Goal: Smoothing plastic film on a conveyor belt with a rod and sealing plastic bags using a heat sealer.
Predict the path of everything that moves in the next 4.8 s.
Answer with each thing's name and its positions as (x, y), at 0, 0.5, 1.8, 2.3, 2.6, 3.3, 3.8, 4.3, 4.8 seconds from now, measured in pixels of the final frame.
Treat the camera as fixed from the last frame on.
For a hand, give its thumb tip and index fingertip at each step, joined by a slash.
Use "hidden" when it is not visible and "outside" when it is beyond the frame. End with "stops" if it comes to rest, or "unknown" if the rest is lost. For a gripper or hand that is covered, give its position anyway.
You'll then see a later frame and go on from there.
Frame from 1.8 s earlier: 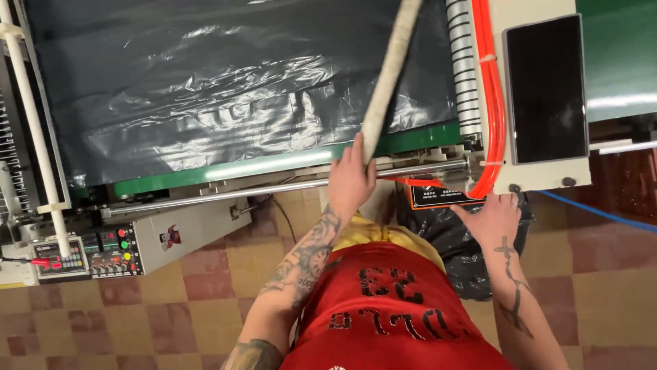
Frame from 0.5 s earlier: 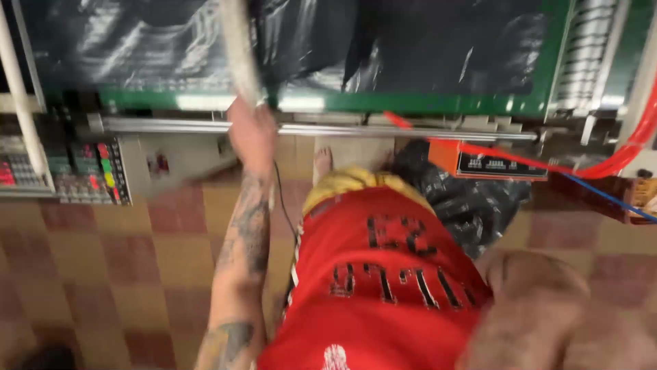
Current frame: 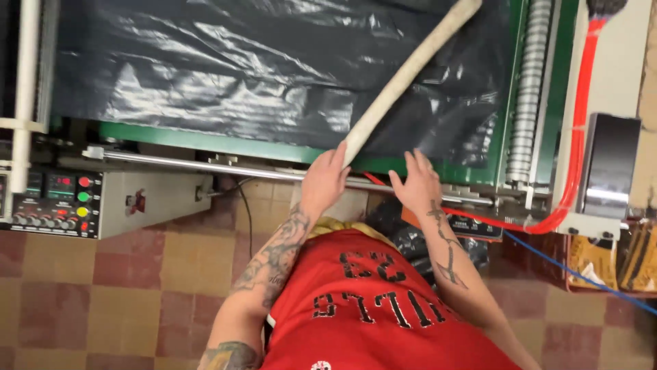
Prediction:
long white wrapped rod: (404, 78) (124, 43) (359, 68) (100, 71) (98, 64) (436, 111) (161, 36) (120, 55) (398, 121)
left hand: (348, 167)/(343, 141) (187, 144)/(159, 132) (320, 161)/(312, 135) (184, 147)/(154, 143) (186, 151)/(157, 145) (373, 176)/(376, 152) (207, 146)/(184, 131) (197, 144)/(170, 135) (368, 179)/(367, 152)
right hand: (390, 172)/(406, 152) (391, 164)/(408, 152) (400, 162)/(424, 139) (394, 164)/(412, 151) (395, 165)/(409, 154) (399, 163)/(411, 150) (399, 165)/(417, 152) (400, 165)/(412, 153) (401, 163)/(408, 155)

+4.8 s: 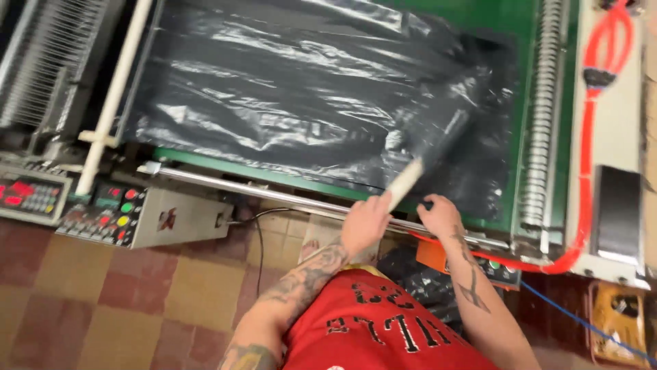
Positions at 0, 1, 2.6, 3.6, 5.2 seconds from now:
long white wrapped rod: (418, 166) (173, 99) (173, 92) (444, 156) (203, 114)
left hand: (387, 217)/(388, 192) (225, 168)/(199, 165) (217, 164)/(190, 159) (403, 216)/(399, 188) (225, 138)/(203, 137)

